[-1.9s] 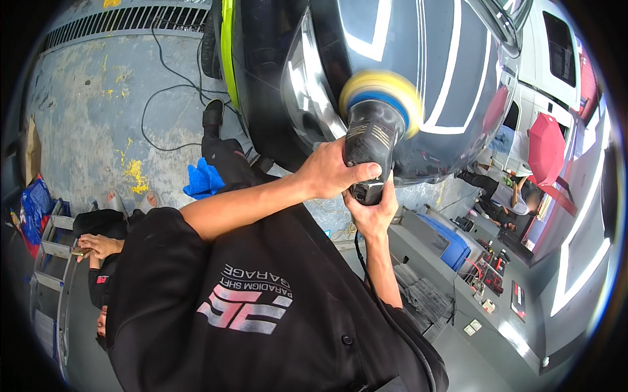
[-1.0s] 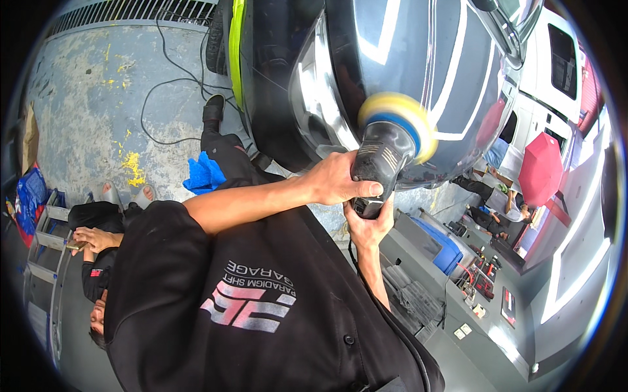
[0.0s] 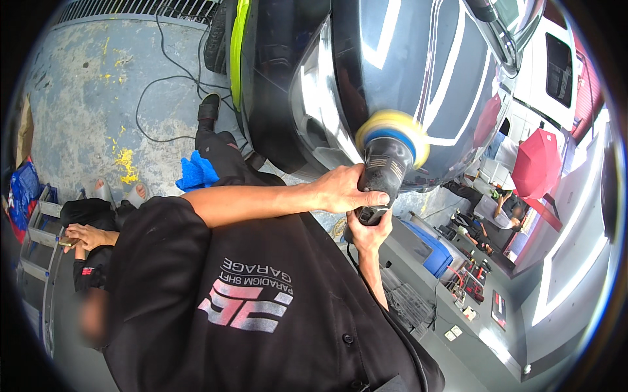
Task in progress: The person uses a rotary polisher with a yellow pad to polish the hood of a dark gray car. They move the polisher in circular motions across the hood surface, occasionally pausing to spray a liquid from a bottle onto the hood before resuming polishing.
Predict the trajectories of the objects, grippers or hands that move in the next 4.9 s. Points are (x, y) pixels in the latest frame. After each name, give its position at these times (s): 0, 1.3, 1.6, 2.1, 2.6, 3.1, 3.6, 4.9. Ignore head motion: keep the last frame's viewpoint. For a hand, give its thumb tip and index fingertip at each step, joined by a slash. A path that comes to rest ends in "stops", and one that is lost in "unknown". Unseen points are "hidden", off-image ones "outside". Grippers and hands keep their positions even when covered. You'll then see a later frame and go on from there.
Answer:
black rotary polisher with yellow pad: (385, 165) (346, 74) (367, 147) (390, 199) (390, 177) (405, 80) (399, 150) (398, 105)
left hand: (386, 200)/(371, 176) (324, 60)/(337, 65) (370, 168)/(354, 157) (393, 217)/(371, 199) (410, 199)/(412, 188) (455, 66)/(445, 65) (448, 143)/(438, 134) (456, 91)/(451, 89)
right hand: (348, 207)/(377, 191) (306, 140)/(363, 107) (326, 192)/(370, 172) (363, 217)/(367, 206) (354, 192)/(359, 181) (358, 113)/(382, 95) (354, 185)/(366, 160) (340, 122)/(364, 113)

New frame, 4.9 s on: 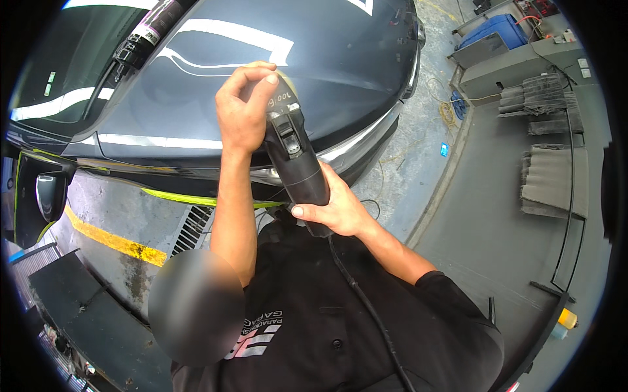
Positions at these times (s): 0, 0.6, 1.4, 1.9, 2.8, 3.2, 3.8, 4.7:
black rotary polisher with yellow pad: (290, 147) (383, 137) (304, 140) (207, 108) (142, 126) (129, 136) (121, 152) (162, 154)
left hand: (272, 78)/(274, 75) (399, 95)/(392, 91) (307, 78)/(305, 74) (182, 37)/(193, 37) (108, 72)/(121, 67) (92, 87)/(104, 80) (80, 110)/(90, 103) (114, 110)/(125, 100)
right hand: (295, 212)/(302, 158) (378, 191)/(377, 169) (310, 204)/(317, 173) (216, 150)/(235, 138) (150, 162)/(176, 148) (136, 172)/(164, 152) (134, 187)/(154, 157) (191, 197)/(203, 163)

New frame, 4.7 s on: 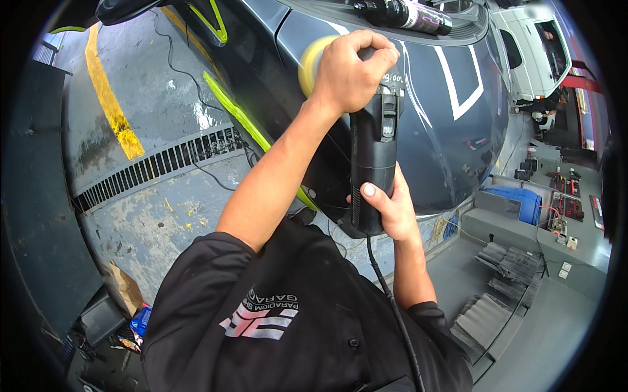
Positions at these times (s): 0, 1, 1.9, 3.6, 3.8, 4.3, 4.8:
black rotary polisher with yellow pad: (373, 129) (397, 190) (422, 230) (335, 71) (330, 83) (339, 138) (277, 97)
left hand: (393, 53)/(391, 53) (423, 154)/(424, 149) (458, 219)/(457, 216) outside (344, 1)/(344, 3) (339, 103)/(336, 74) (226, 68)/(249, 54)
right hand: (363, 185)/(368, 159) (376, 245)/(383, 211) (400, 263)/(393, 250) (329, 130)/(323, 119) (327, 152)/(331, 128) (337, 213)/(358, 160) (298, 186)/(317, 133)

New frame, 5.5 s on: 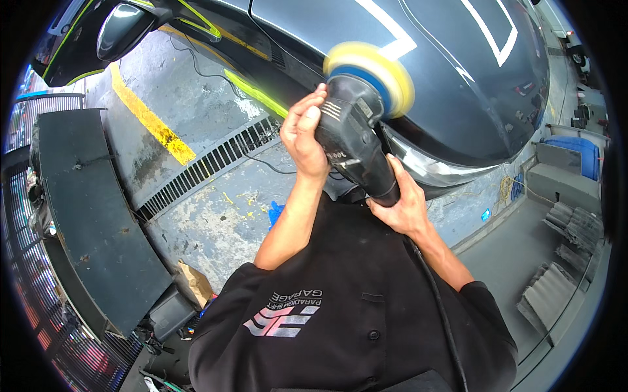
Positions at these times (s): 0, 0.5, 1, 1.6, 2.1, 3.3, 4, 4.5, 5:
black rotary polisher with yellow pad: (355, 120) (280, 73) (365, 132) (433, 162) (369, 119) (486, 180) (460, 159) (503, 174) (501, 154)
left hand: (309, 107)/(320, 93) (217, 61)/(244, 42) (320, 118)/(334, 105) (421, 157)/(421, 151) (325, 100)/(338, 87) (513, 194)/(511, 185) (488, 146)/(486, 138) (535, 180)/(530, 174) (508, 214)/(505, 208)
right hand: (372, 198)/(388, 150) (319, 159)/(325, 101) (384, 206)/(397, 159) (423, 223)/(441, 182) (381, 201)/(390, 149) (461, 231)/(466, 204) (461, 195)/(443, 172) (525, 207)/(507, 188) (528, 220)/(519, 191)

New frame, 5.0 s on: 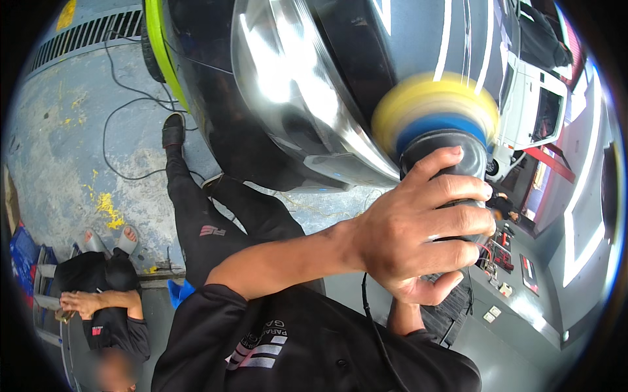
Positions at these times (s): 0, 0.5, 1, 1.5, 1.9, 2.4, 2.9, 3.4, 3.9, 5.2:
black rotary polisher with yellow pad: (442, 162) (448, 140) (448, 162) (395, 60) (416, 158) (407, 193) (444, 106) (431, 209) (461, 189) (396, 258)
left hand: (452, 267)/(460, 254) (446, 277)/(452, 254) (451, 271)/(458, 257) (453, 216)/(454, 130) (456, 209)/(468, 195) (471, 164)/(473, 155) (501, 52)/(497, 44) (456, 209)/(462, 204) (483, 172)/(484, 165) unknown
right hand: (433, 277)/(420, 232) (420, 291)/(418, 241) (404, 289)/(410, 234) (315, 239)/(378, 142) (381, 255)/(378, 189) (393, 215)/(364, 180) (452, 150)/(390, 100) (410, 237)/(399, 199) (437, 205)/(461, 183) (385, 276)/(392, 265)

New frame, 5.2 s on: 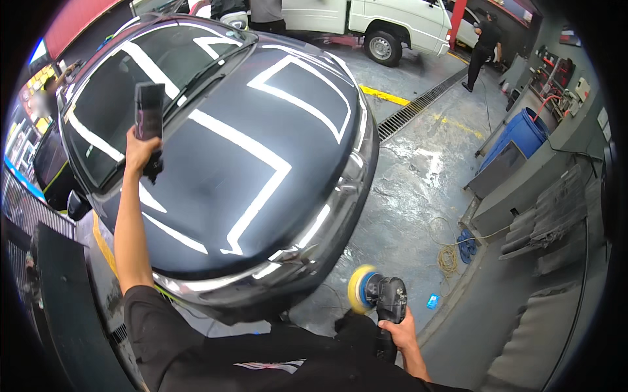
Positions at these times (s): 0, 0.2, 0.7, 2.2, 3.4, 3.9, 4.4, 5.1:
black rotary polisher with yellow pad: (385, 299) (415, 307) (451, 288) (439, 147) (430, 145) (425, 138) stops
black polish bottle: (149, 125) (165, 114) outside (253, 40) (235, 50) (268, 77) (233, 91) (169, 129)
left hand: (159, 147)/(145, 132) (185, 126)/(175, 118) outside (271, 35)/(255, 40) (240, 39)/(229, 42) (281, 73)/(269, 77) (241, 85)/(233, 89) (167, 117)/(164, 151)
right hand: (382, 323)/(394, 305) (413, 329)/(423, 311) (451, 310)/(457, 293) (448, 157)/(444, 151) (441, 151)/(438, 147) (436, 146)/(432, 140) (433, 144)/(430, 139) (432, 142)/(429, 137)

